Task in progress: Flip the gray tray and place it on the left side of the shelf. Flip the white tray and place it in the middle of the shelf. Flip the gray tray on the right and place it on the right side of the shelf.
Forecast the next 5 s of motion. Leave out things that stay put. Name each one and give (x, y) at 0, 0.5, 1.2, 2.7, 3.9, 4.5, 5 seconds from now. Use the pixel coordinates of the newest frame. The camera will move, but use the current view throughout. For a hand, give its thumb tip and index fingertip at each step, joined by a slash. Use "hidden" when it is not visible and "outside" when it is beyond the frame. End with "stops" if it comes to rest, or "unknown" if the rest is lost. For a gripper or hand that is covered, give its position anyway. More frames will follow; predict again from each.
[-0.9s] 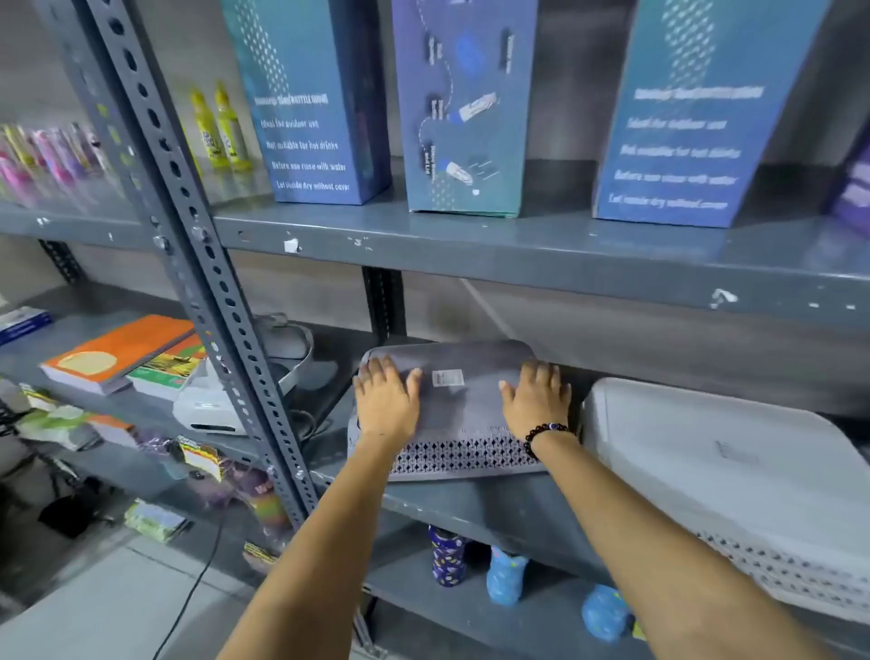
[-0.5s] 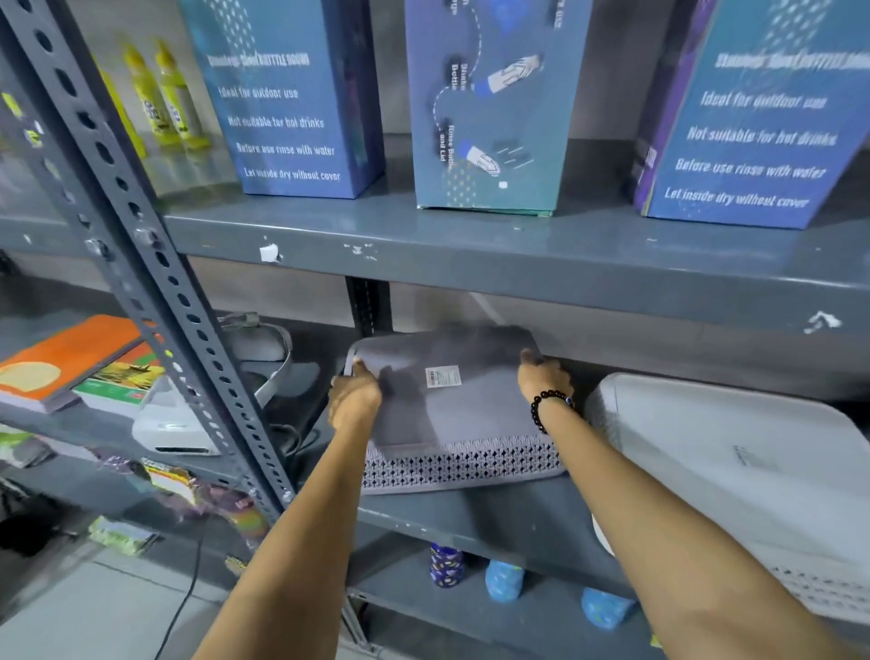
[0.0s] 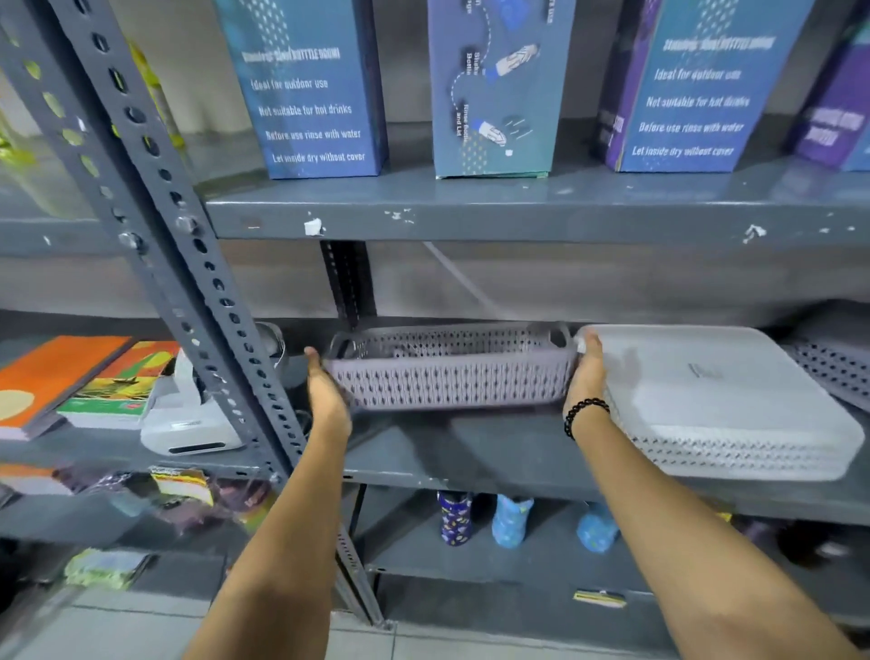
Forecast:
gray perforated plastic tray: (451, 367) (450, 395) (397, 392) stops
white perforated plastic tray: (714, 399) (714, 399) (714, 399) (692, 406) (662, 405) stops
gray perforated plastic tray: (832, 351) (832, 351) (832, 351) (832, 351) (832, 351) outside outside
left hand: (319, 349)/(353, 362) (339, 398)/(347, 410) (493, 341)/(491, 348) (579, 420)/(571, 395) (820, 336)/(785, 330) outside/(822, 323) (832, 293)/(858, 319)
right hand: (578, 331)/(569, 342) (565, 413)/(548, 418) (633, 359)/(639, 346) (830, 416)/(805, 416) outside outside outside

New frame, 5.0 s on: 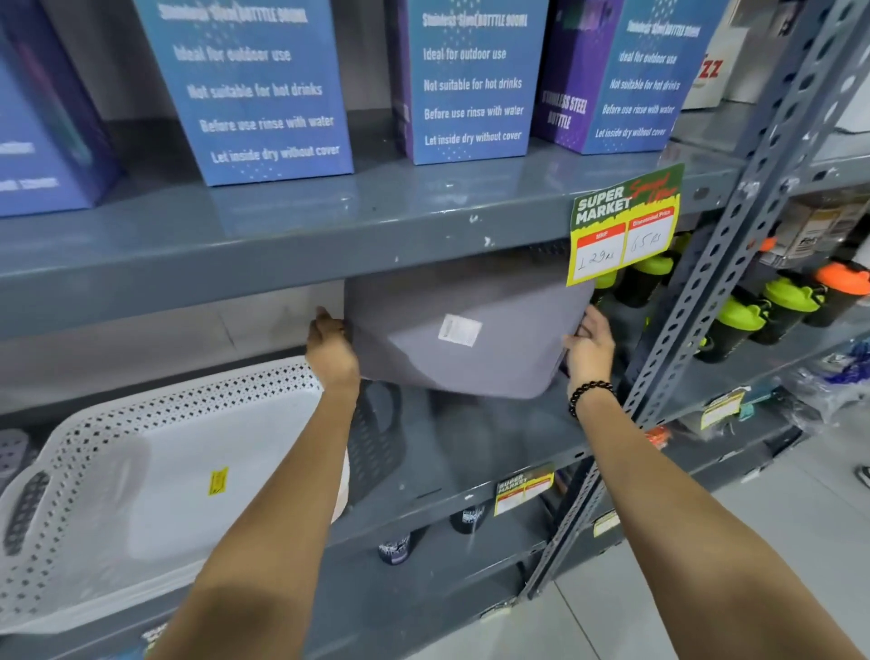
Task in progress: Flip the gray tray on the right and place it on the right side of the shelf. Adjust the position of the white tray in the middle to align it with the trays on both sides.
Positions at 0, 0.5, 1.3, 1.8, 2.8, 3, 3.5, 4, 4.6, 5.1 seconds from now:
white perforated plastic tray: (177, 490) (177, 490) (177, 490) (209, 475) (211, 466) (209, 469) (209, 477) stops
gray perforated plastic tray: (462, 327) (463, 390) stops
left hand: (317, 310)/(351, 331) (334, 382)/(338, 386) (263, 405)/(249, 400) (17, 496)/(2, 479) outside/(15, 457) outside/(11, 463) outside/(7, 472) outside/(11, 472) outside/(8, 472) outside/(5, 474)
right hand: (570, 343)/(572, 314) (592, 360)/(583, 378) (496, 379)/(507, 358) (311, 414)/(338, 398) (348, 427)/(333, 380) (348, 429)/(334, 382) (350, 436)/(334, 387) stops

